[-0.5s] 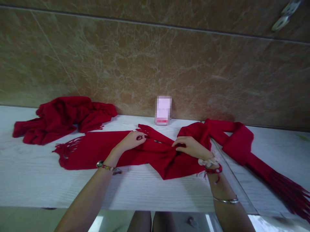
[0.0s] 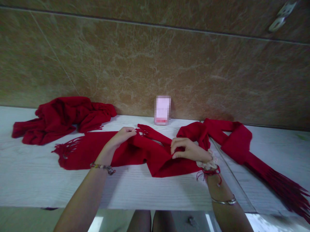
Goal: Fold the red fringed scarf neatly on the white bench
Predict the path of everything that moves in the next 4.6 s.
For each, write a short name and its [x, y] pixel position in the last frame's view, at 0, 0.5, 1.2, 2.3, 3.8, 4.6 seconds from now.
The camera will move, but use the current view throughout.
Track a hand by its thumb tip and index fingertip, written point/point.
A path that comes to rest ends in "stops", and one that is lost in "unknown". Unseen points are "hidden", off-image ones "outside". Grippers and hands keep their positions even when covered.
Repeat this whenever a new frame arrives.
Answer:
left hand: [137, 134]/[132, 137] [139, 142]/[138, 142] [136, 127]/[135, 128] [142, 136]/[143, 134] [144, 140]/[142, 138] [136, 127]/[135, 126]
right hand: [170, 157]/[172, 157] [172, 150]/[161, 151] [174, 142]/[179, 143] [171, 159]/[165, 157] [168, 146]/[159, 144] [178, 134]/[171, 136]

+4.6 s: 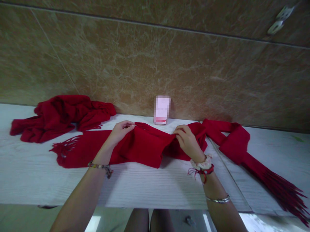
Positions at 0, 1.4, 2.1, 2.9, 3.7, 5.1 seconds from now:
left hand: [135, 127]/[134, 126] [138, 130]/[141, 129] [146, 137]/[148, 136] [131, 129]/[133, 126] [144, 135]/[147, 135] [141, 141]/[148, 137]
right hand: [177, 134]/[170, 135] [169, 150]/[167, 152] [165, 163]/[161, 145] [174, 146]/[171, 149] [176, 153]/[173, 154] [176, 157]/[167, 149]

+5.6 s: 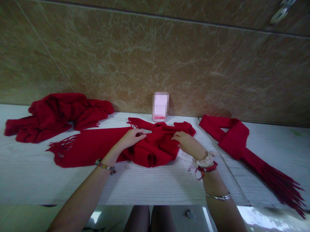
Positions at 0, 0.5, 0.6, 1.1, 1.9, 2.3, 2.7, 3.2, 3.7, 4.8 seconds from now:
red fringed scarf: [142, 150] [142, 147] [142, 144] [142, 148] [142, 152] [142, 150] [142, 147] [142, 152] [143, 149] [142, 146]
left hand: [146, 136]/[146, 138] [141, 132]/[141, 133] [136, 128]/[136, 129] [140, 134]/[140, 135] [147, 143]/[146, 146] [147, 141]/[147, 142] [135, 126]/[135, 132] [146, 145]/[148, 142] [145, 137]/[147, 136] [138, 133]/[140, 130]
right hand: [179, 143]/[170, 142] [178, 138]/[173, 140] [181, 132]/[175, 133] [173, 154]/[170, 150] [178, 137]/[180, 140] [180, 128]/[181, 132] [183, 137]/[187, 142] [175, 142]/[175, 136] [172, 149]/[171, 145] [172, 153]/[174, 154]

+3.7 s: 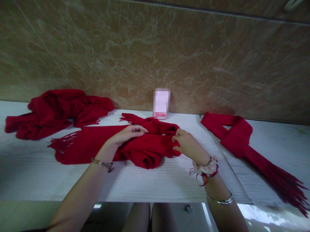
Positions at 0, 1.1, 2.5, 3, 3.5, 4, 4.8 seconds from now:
left hand: [145, 135]/[147, 134] [138, 130]/[141, 127] [148, 147]/[153, 143] [138, 122]/[139, 123] [148, 139]/[150, 130] [145, 133]/[144, 129] [145, 122]/[147, 127]
right hand: [173, 147]/[172, 143] [172, 151]/[175, 152] [174, 149]/[175, 151] [174, 139]/[174, 143] [172, 151]/[176, 148] [174, 138]/[175, 139] [176, 149]/[178, 146]

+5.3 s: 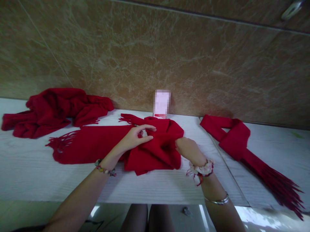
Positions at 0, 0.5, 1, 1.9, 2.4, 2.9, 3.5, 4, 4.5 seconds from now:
left hand: [151, 136]/[154, 130] [142, 140]/[147, 138] [144, 141]/[152, 141] [139, 148]/[145, 144] [161, 137]/[159, 139] [159, 132]/[158, 134] [155, 128]/[155, 130] [143, 120]/[143, 122] [144, 132]/[156, 128]
right hand: [178, 145]/[177, 147] [184, 136]/[182, 139] [179, 136]/[179, 138] [176, 147]/[177, 149] [177, 137]/[173, 134] [174, 135]/[177, 136] [175, 136]/[175, 140] [188, 131]/[187, 134] [174, 136]/[177, 139]

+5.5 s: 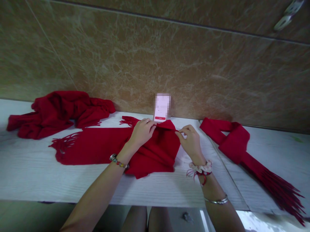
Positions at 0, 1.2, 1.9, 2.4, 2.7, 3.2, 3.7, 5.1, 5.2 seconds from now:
left hand: [154, 126]/[156, 126] [156, 128]/[155, 130] [146, 123]/[147, 125] [147, 130]/[154, 127] [156, 131]/[157, 130] [147, 128]/[152, 124] [154, 129]/[155, 129] [150, 125]/[151, 127] [147, 124]/[148, 125]
right hand: [177, 131]/[176, 135] [177, 133]/[176, 137] [180, 136]/[179, 139] [174, 138]/[175, 139] [176, 132]/[175, 135] [177, 134]/[177, 138] [175, 134]/[174, 137] [179, 136]/[177, 138] [182, 135]/[180, 137]

